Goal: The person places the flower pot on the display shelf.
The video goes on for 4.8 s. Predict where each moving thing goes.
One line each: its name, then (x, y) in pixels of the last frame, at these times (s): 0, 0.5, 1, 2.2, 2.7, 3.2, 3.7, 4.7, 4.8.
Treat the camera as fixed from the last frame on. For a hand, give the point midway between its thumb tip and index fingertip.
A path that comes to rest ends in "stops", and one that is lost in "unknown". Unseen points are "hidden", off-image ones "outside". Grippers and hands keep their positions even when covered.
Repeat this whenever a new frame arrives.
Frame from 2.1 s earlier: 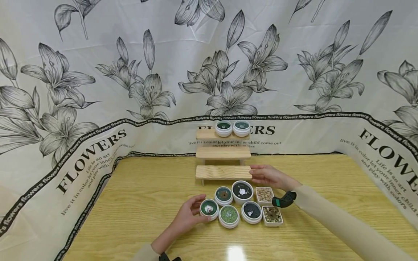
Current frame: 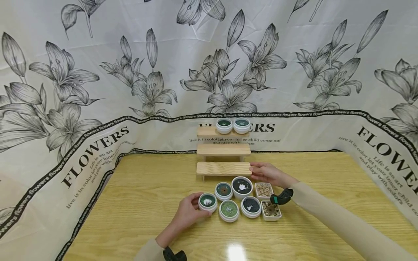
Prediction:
round white pot with dark green top and white plant: (208, 202) (204, 199) (201, 188) (204, 159) (206, 151) (207, 144) (206, 134) (206, 127) (206, 127)
left hand: (215, 202) (210, 198) (208, 187) (210, 160) (213, 151) (214, 144) (212, 134) (213, 127) (213, 127)

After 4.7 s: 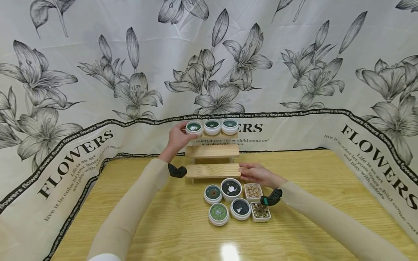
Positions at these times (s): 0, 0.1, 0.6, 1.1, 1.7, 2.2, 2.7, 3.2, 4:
left hand: (201, 129) (201, 129) (198, 128) (197, 129) (192, 134) (194, 146) (204, 164) (209, 178) (216, 191)

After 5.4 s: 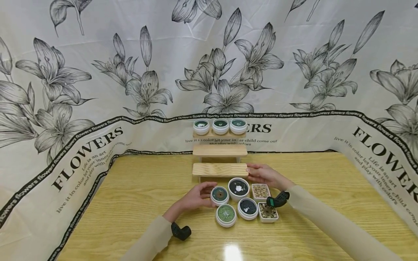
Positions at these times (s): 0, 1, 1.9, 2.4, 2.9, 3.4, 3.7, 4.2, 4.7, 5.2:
round white pot with teal top and orange plant: (219, 196) (219, 196) (215, 194) (215, 191) (217, 182) (221, 173) (224, 166) (229, 157) (231, 147) (233, 143)
left hand: (223, 193) (225, 195) (222, 194) (221, 189) (224, 181) (228, 172) (231, 165) (236, 157) (238, 147) (240, 142)

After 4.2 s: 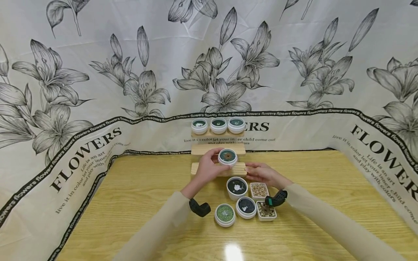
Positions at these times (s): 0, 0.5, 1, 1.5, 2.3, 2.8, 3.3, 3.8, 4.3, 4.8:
round white pot with teal top and orange plant: (227, 157) (229, 147) (231, 143) (235, 143) stops
left hand: (234, 157) (235, 147) (238, 142) (243, 143) (243, 144) (243, 144) (238, 148) (239, 162) (238, 177) (236, 190)

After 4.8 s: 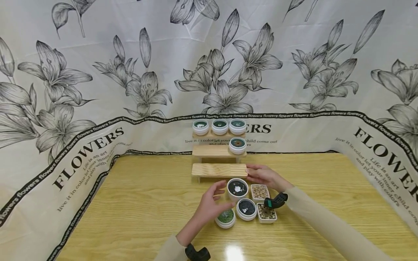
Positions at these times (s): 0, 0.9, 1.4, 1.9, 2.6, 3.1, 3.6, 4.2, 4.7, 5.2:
round white pot with light green top: (225, 217) (225, 217) (225, 216) (225, 216) (224, 214) (222, 205) (222, 197) (227, 184) (226, 172) (223, 161)
left hand: (236, 191) (234, 213) (232, 214) (233, 215) (232, 214) (229, 204) (230, 196) (234, 183) (233, 171) (230, 160)

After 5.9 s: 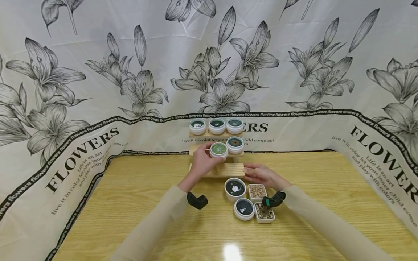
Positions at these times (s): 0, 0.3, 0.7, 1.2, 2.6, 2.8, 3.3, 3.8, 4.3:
left hand: (227, 151) (226, 148) (225, 146) (221, 146) (219, 151) (220, 156) (226, 176) (234, 198) (242, 209)

